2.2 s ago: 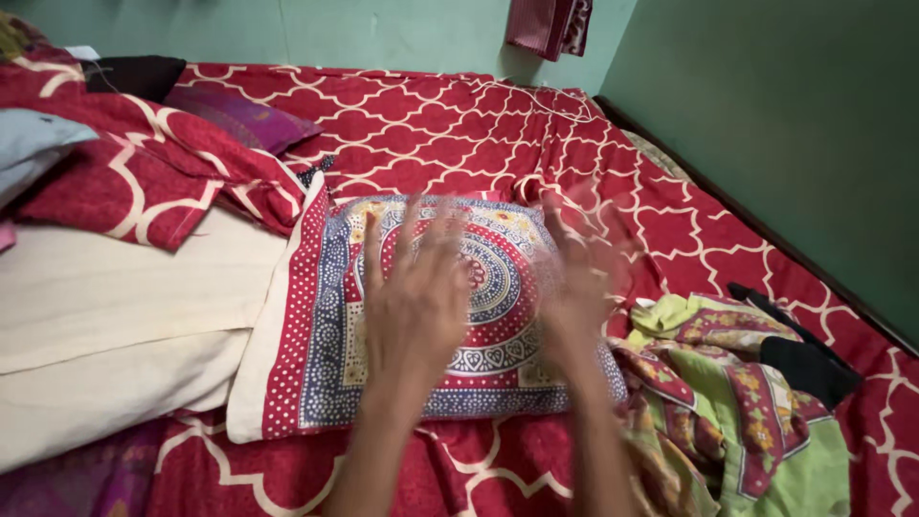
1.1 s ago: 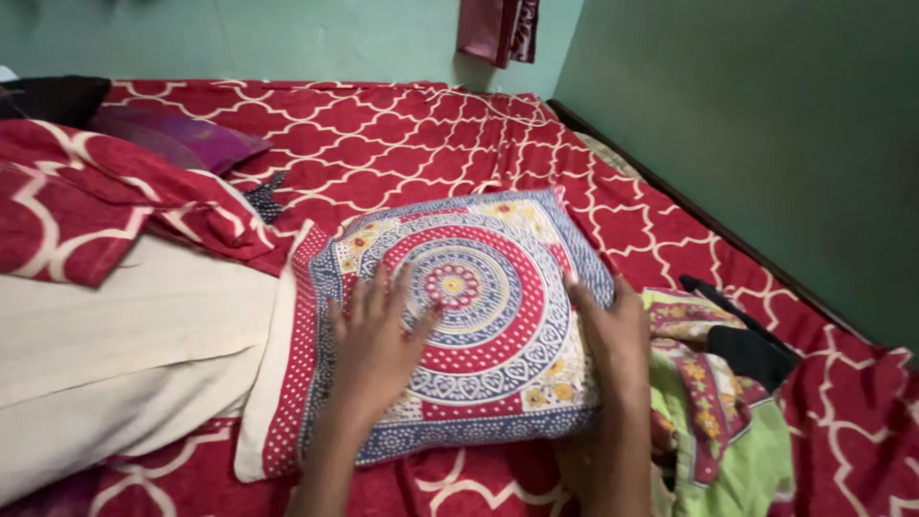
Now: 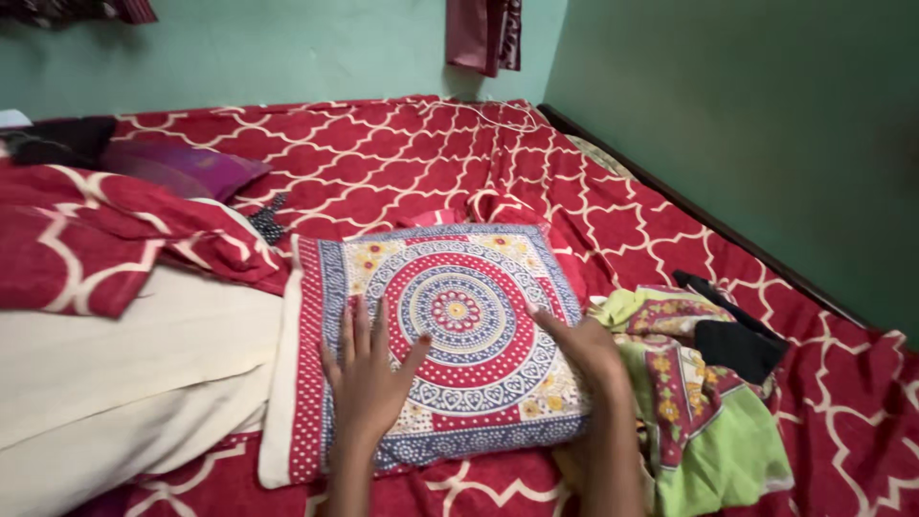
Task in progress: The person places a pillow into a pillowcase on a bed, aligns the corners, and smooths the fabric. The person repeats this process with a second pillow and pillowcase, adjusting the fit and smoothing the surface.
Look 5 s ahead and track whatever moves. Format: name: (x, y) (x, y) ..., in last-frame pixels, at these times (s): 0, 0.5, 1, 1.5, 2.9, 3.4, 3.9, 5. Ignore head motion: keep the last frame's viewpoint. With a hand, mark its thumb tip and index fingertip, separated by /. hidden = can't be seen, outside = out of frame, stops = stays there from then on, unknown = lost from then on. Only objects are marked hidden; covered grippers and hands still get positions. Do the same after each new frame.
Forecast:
pillow in mandala-print case with cream back: (438, 342) (584, 191) (490, 332) (490, 332) (490, 332) (490, 332) (504, 338) (625, 212)
left hand: (427, 342)/(378, 297) (401, 329)/(374, 272) (221, 328)/(169, 297) (461, 308)/(441, 273) (488, 320)/(463, 279) (482, 322)/(454, 285) (425, 356)/(402, 315) (390, 277)/(399, 245)
right hand: (530, 313)/(570, 329) (596, 304)/(611, 307) (545, 315)/(551, 270) (479, 304)/(492, 270) (520, 297)/(544, 259) (555, 309)/(615, 315) (600, 318)/(605, 314) (695, 277)/(656, 254)

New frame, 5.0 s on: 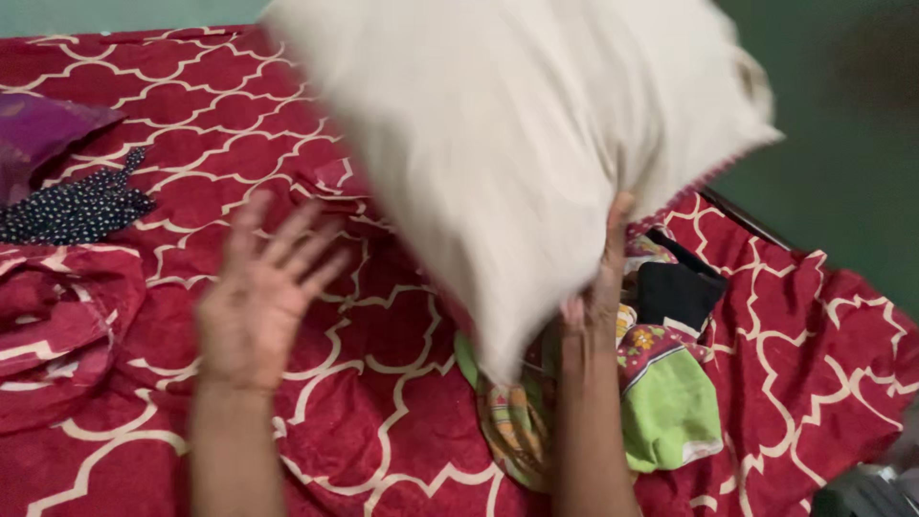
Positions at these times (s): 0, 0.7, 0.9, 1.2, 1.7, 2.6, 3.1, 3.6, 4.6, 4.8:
pillow in mandala-print case with cream back: (524, 136) (546, 233) stops
red lattice-pattern cloth: (60, 327) (60, 327) (60, 327) outside (26, 426) (235, 321) (181, 355) (181, 355) hidden hidden
maroon plaid pillow: hidden hidden hidden hidden hidden hidden hidden hidden (255, 203) (272, 298)
left hand: (240, 229)/(264, 190) (203, 284)/(194, 271) (162, 361)/(101, 326) (141, 361)/(133, 364) (348, 389)/(357, 345) (83, 330)/(77, 309) unknown
right hand: (604, 210)/(568, 188) (478, 229)/(485, 193) (396, 282)/(399, 234) (307, 367)/(309, 342) (366, 298)/(361, 301) (357, 251)/(361, 209) (182, 364)/(214, 277) (106, 388)/(132, 298) (399, 284)/(438, 253) (395, 312)/(415, 284)

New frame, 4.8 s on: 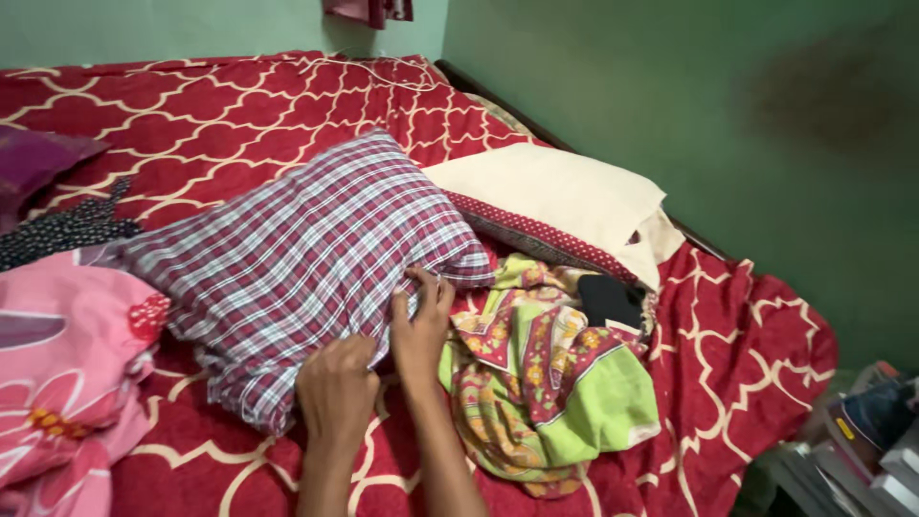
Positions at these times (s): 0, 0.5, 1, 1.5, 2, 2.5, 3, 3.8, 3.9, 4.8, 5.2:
maroon plaid pillow: (309, 266) (311, 279) (305, 284) (280, 278) (302, 275) (316, 267) (339, 265) (292, 237) stops
green and maroon floral cloth: (553, 373) (557, 381) (624, 343) (514, 361) (450, 368) stops
pink floral cloth: (69, 381) (69, 381) (69, 381) (69, 381) outside outside stops
cream pillowcase with patterned front: hidden hidden hidden hidden outside outside outside outside (189, 325) (259, 370) (120, 326)
left hand: (355, 367)/(361, 367) (336, 367)/(345, 369) (340, 368)/(342, 365) (352, 329)/(326, 326) (136, 425)/(79, 394) outside outside outside (206, 317)/(188, 293) (117, 353)/(121, 320) outside
right hand: (395, 290)/(411, 267) (472, 366)/(502, 315) (668, 327)/(679, 315) (491, 283)/(517, 248) (302, 336)/(405, 285) (333, 332)/(396, 285) (362, 333)/(395, 306) (195, 323)/(198, 287) (276, 307)/(248, 304) (360, 368)/(311, 323) (320, 301)/(316, 253)

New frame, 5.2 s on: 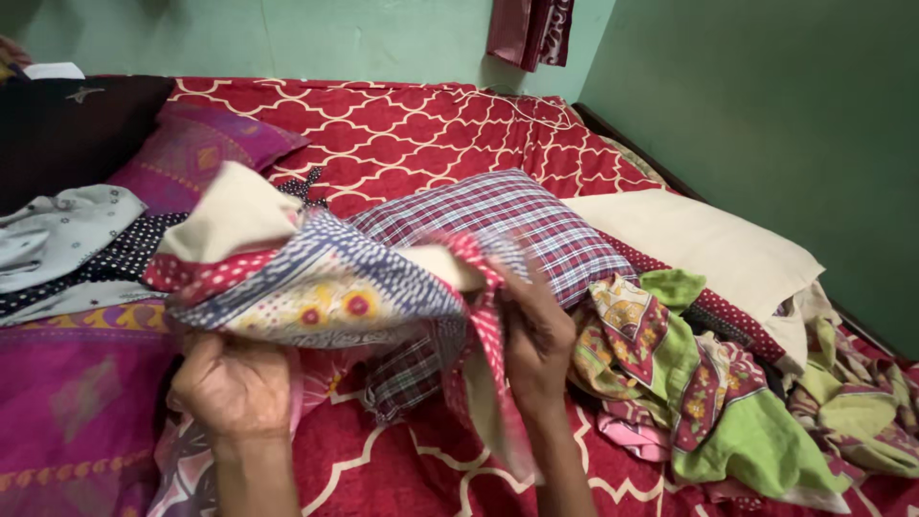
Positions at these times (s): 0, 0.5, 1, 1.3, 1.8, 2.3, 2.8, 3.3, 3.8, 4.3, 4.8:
maroon plaid pillow: (495, 237) (495, 237) (495, 237) (495, 237) (495, 237) (500, 279) (491, 278) (682, 299) (575, 280) (488, 366) (495, 324)
cream pillowcase with patterned front: (345, 287) (416, 287) (407, 308) (424, 329) (416, 275) (283, 255) (274, 249) (272, 247) (280, 250) (269, 231) (259, 234)
left hand: (216, 316)/(189, 279) (229, 301)/(239, 286) (244, 333)/(247, 318) (290, 303)/(252, 267) (300, 307)/(283, 285) (259, 325)/(248, 306) (260, 333)/(258, 302) (277, 332)/(235, 289) (288, 332)/(220, 269) (269, 318)/(241, 266) (273, 303)/(245, 264)
right hand: (491, 303)/(499, 262) (494, 313)/(544, 228) (548, 311)/(548, 247) (611, 338)/(579, 316) (512, 145)/(456, 105) (530, 294)/(566, 294) (539, 281)/(553, 285) (772, 326)/(806, 298) (611, 359)/(650, 324) (596, 429)/(576, 407) (539, 339)/(534, 298)

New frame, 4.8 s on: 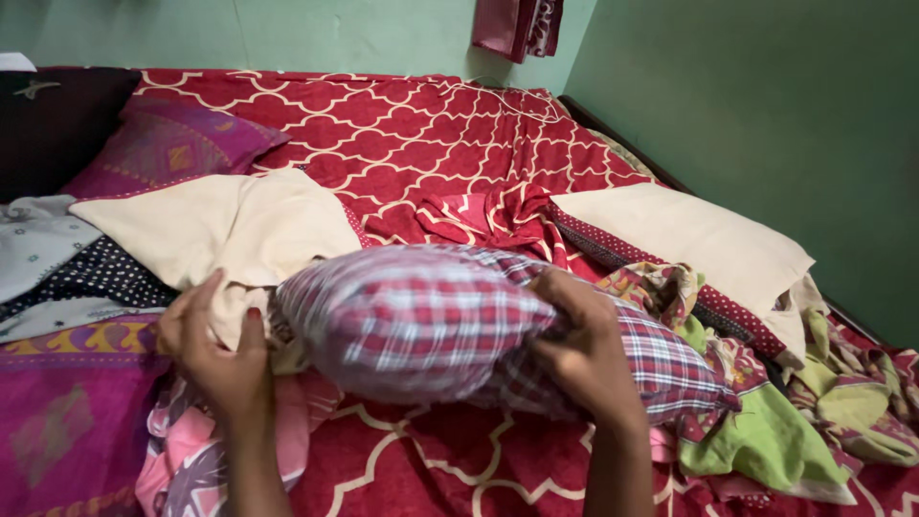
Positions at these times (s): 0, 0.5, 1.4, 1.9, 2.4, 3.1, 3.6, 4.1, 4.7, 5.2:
maroon plaid pillow: (488, 330) (463, 310) (404, 332) (413, 320) (407, 318) (364, 346) (360, 373) (352, 362) (346, 376) (301, 389)
cream pillowcase with patterned front: (230, 241) (221, 246) (203, 238) (187, 242) (173, 254) (176, 261) (210, 251) (169, 263) (222, 247) (283, 241)
left hand: (248, 315)/(216, 275) (229, 304)/(231, 318) (226, 296)/(242, 290) (219, 308)/(236, 298) (229, 314)/(233, 308) (219, 321)/(218, 306) (241, 312)/(218, 318) (258, 230)/(266, 197) (405, 193)/(395, 203) (391, 289)/(382, 289)
right hand: (535, 346)/(529, 303) (471, 315)/(480, 276) (373, 370)/(319, 336) (318, 349)/(313, 338) (272, 336)/(280, 315) (443, 248)/(488, 196) (442, 335)/(444, 340) (423, 328)/(428, 318) (394, 349)/(391, 331) (384, 344)/(391, 308)

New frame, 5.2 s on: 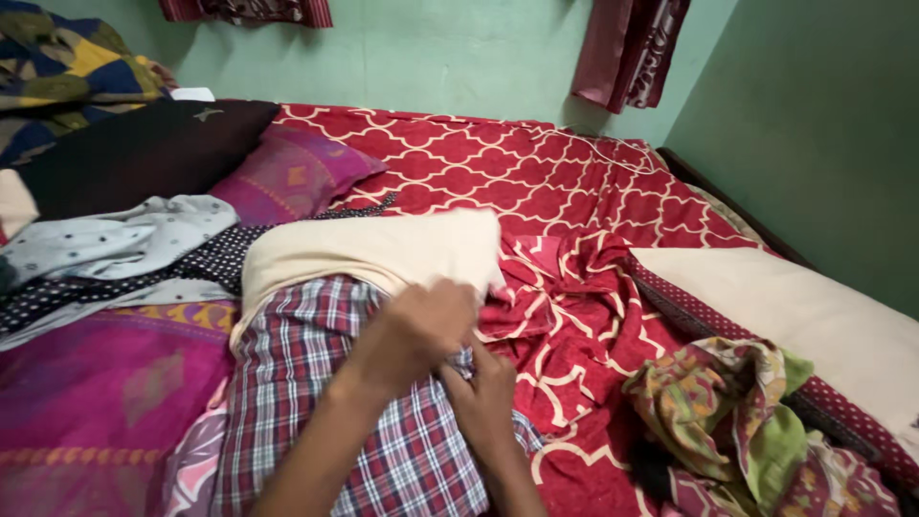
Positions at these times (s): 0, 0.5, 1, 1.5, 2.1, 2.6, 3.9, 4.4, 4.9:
maroon plaid pillow: (366, 388) (374, 390) (342, 402) (397, 394) (465, 396) (499, 371) (524, 314) (465, 322) (461, 308)
cream pillowcase with patterned front: (373, 251) (352, 246) (380, 259) (404, 255) (470, 262) (457, 246) (434, 234) (421, 240) (420, 227)
left hand: (461, 309)/(452, 308) (417, 269)/(420, 251) (494, 388)/(510, 383) (282, 301)/(284, 281) (371, 319)/(367, 288) (381, 311)/(374, 298) (419, 315)/(427, 289) (359, 305)/(361, 292) (384, 288)/(373, 262)
right hand: (446, 362)/(457, 329) (440, 349)/(468, 297) (473, 353)/(477, 348) (521, 337)/(517, 293) (604, 342)/(607, 301) (352, 423)/(429, 307) (459, 246)/(462, 238) (543, 280)/(572, 250) (530, 298)/(537, 293)

